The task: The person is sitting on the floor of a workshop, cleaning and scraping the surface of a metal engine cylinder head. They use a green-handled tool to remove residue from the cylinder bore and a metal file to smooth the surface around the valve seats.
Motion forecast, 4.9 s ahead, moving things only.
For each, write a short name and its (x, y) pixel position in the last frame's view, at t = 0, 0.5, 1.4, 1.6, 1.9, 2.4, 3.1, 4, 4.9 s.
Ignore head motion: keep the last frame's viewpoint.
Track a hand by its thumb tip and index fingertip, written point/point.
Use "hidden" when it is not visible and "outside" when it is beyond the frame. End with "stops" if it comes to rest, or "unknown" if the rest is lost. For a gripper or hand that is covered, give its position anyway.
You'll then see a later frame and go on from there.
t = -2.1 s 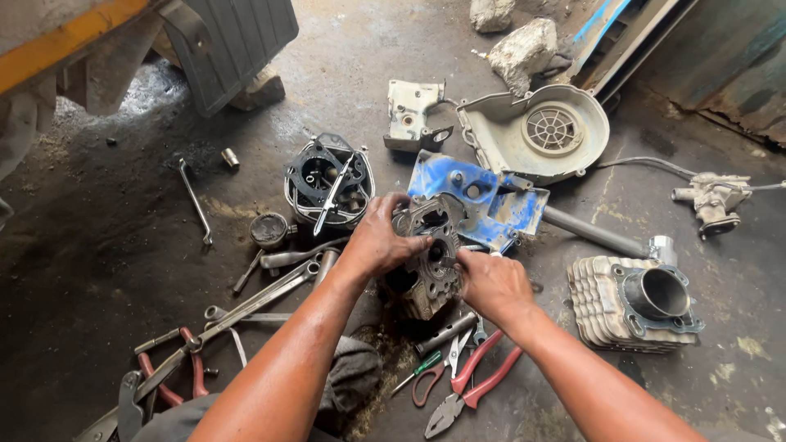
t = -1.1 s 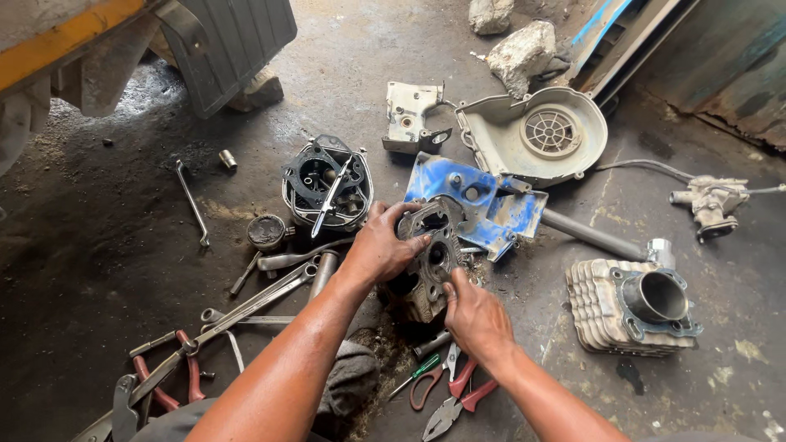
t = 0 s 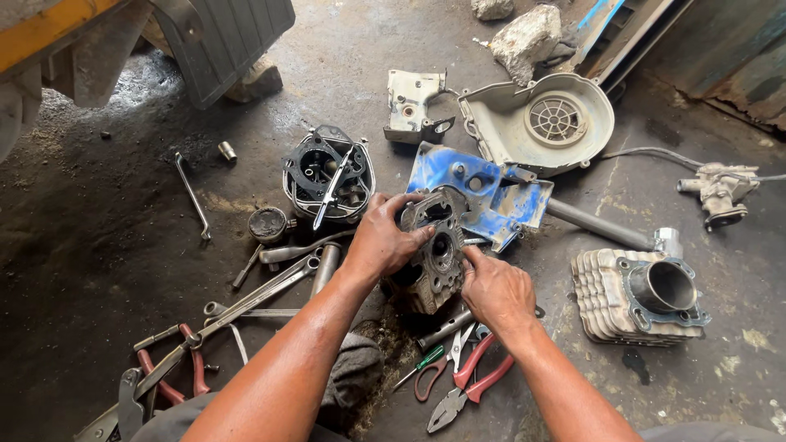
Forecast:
flat metal scraper blade: (538, 312) (448, 260) (540, 278) (537, 276) (535, 293) (526, 293) (448, 249) (449, 253) hidden
right hand: (468, 265)/(464, 249) (458, 269)/(454, 262) (467, 274)/(455, 257) (468, 272)/(458, 258) (460, 267)/(455, 256) (456, 269)/(452, 262) (452, 255)/(456, 254) (452, 252)/(461, 253) (446, 264)/(450, 264)

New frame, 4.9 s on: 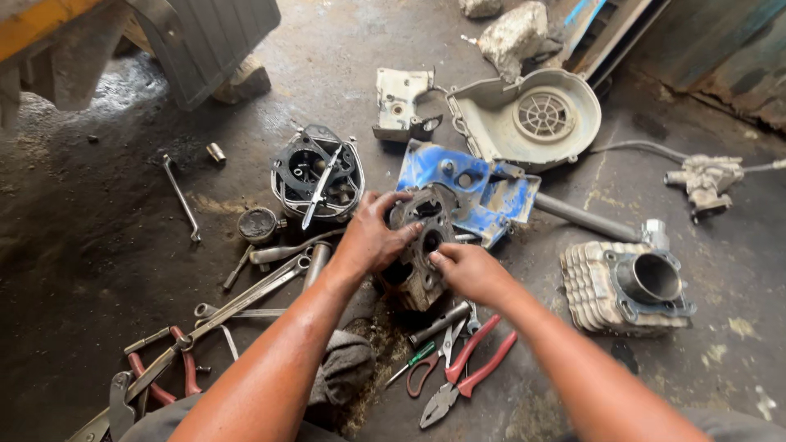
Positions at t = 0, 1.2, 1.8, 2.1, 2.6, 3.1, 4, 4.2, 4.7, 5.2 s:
flat metal scraper blade: hidden (458, 258) (457, 257) (457, 255) (460, 255) (454, 253) (504, 300) (521, 283) (477, 249) (439, 258)
left hand: (420, 228)/(409, 197) (418, 234)/(414, 203) (418, 232)/(413, 202) (419, 231)/(414, 203) (418, 233)/(412, 203) (418, 232)/(414, 203) (430, 258)/(379, 233) (411, 250)/(374, 229) (409, 219)/(385, 192) (425, 237)/(413, 209)
right hand: (434, 258)/(437, 259) (443, 265)/(449, 262) (437, 269)/(443, 260) (436, 268)/(440, 264) (436, 266)/(438, 259) (433, 266)/(438, 261) (481, 294)/(468, 272) (490, 282)/(482, 263) (465, 262)/(467, 259) (447, 276)/(449, 274)

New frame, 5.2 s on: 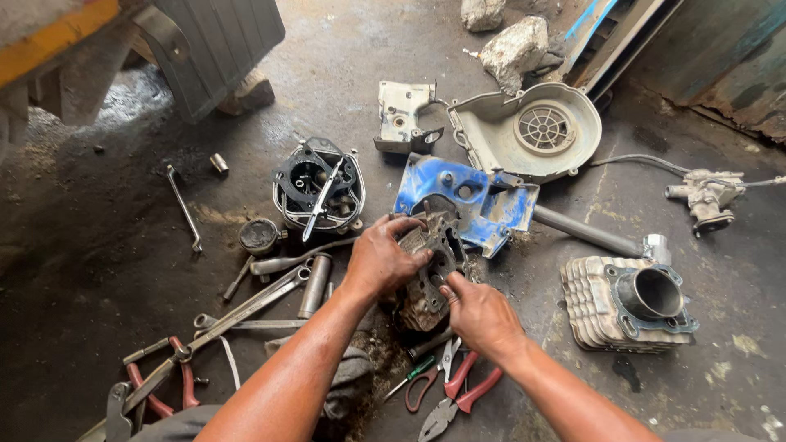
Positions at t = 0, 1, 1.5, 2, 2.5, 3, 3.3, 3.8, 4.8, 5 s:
flat metal scraper blade: (440, 282) (544, 286) (532, 344) (532, 344) (532, 344) (532, 344) (532, 344) (532, 344) (438, 292) (424, 284)
tubular steel socket wrench: (430, 344) (430, 344) (451, 346) (467, 271) (448, 279) (453, 275) (455, 280) (465, 435) stops
left hand: (429, 254)/(417, 224) (433, 262)/(361, 220) (410, 245)/(376, 213) (408, 245)/(380, 214) stops
right hand: (451, 293)/(453, 290) (505, 308)/(508, 290) (466, 355)/(462, 334) (471, 290)/(479, 258) (461, 300)/(460, 259) (464, 296)/(465, 259) (460, 297)/(460, 267) (487, 358)/(486, 345) (460, 274)/(453, 262) (449, 276)/(445, 267)

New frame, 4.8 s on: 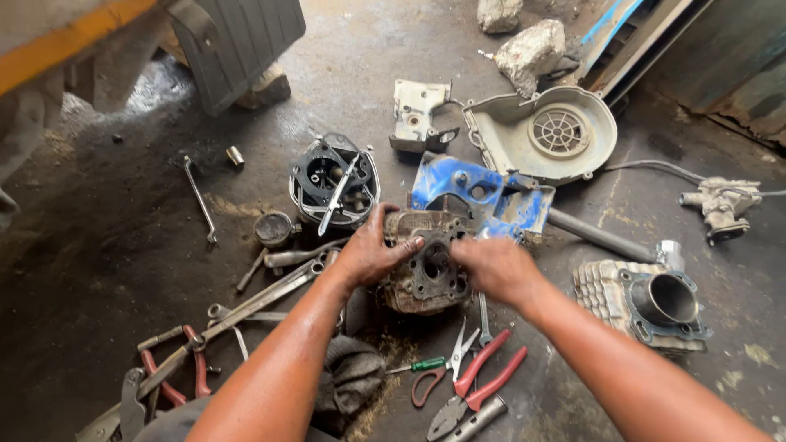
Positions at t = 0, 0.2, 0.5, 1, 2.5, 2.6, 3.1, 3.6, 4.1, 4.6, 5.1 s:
flat metal scraper blade: (459, 280) (444, 272) (446, 271) (448, 268) hidden hidden hidden (470, 270) (466, 272) (469, 273) (450, 264)
right hand: (469, 268)/(462, 255) (458, 270)/(454, 260) (457, 268)/(457, 261) (458, 271)/(459, 268) (456, 274)/(465, 282) (450, 278)/(460, 284) (458, 284)/(459, 281) (459, 276)/(466, 283) (457, 277)/(464, 283) (462, 275)/(471, 286) (472, 279)/(459, 265)

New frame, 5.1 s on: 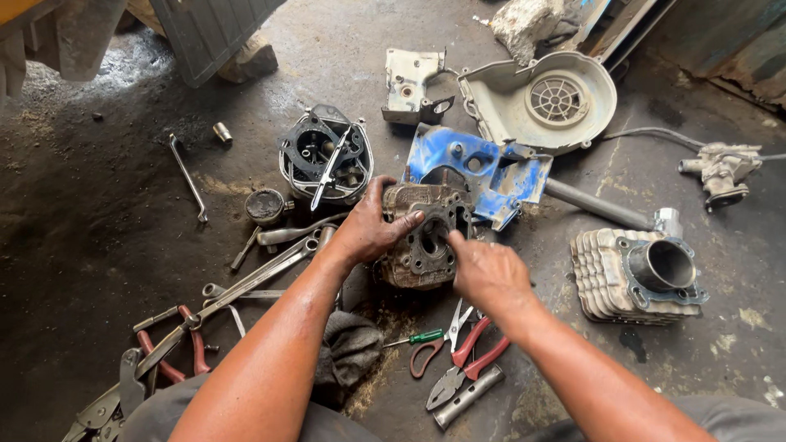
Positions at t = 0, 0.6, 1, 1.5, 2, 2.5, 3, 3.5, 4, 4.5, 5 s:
flat metal scraper blade: (443, 233) (481, 246) (506, 254) (539, 265) (505, 260) (473, 255) (442, 250) hidden hidden hidden (472, 267)
right hand: (467, 255)/(454, 240) (456, 258)/(456, 251) (473, 253)/(468, 241) (470, 264)/(459, 248) (460, 252)/(461, 245) (461, 257)/(451, 245) (464, 262)/(465, 257) (454, 260)/(453, 255) (454, 256)/(450, 251) (455, 257)/(453, 251) (481, 280)/(487, 271)

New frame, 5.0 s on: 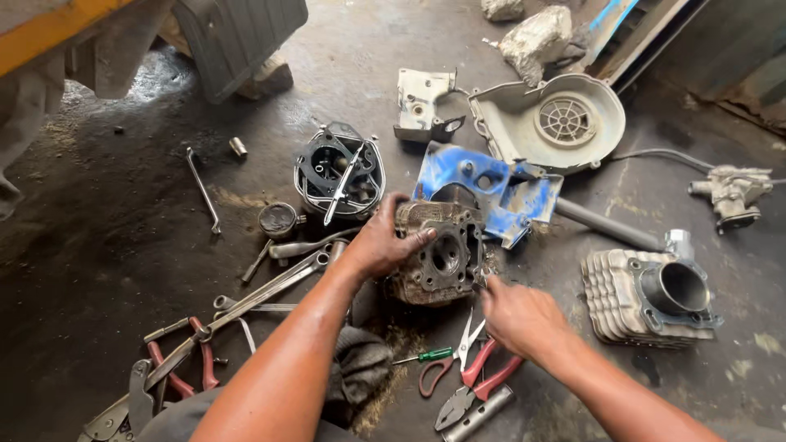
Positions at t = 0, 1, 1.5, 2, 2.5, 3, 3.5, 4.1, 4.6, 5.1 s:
grimy engine cylinder head: (436, 252) (435, 248) (433, 247) (434, 235) stops
flat metal scraper blade: (481, 282) (571, 325) stops
small open-ended spanner: hidden (488, 278) (489, 319) (505, 329) (503, 257) (474, 251) (468, 254) (469, 256) (480, 233) (475, 226)
left hand: (429, 233)/(401, 196) (437, 280)/(393, 233) (432, 280)/(393, 234) (424, 244)/(400, 207) stops
right hand: (491, 296)/(496, 286) (480, 290)/(492, 263) (488, 299)/(495, 272) (504, 328)/(510, 328) (508, 295)/(497, 291) (493, 268)/(488, 254) (499, 278)/(487, 254) (491, 279)/(476, 250) (486, 275)/(477, 238) (484, 275)/(483, 233)

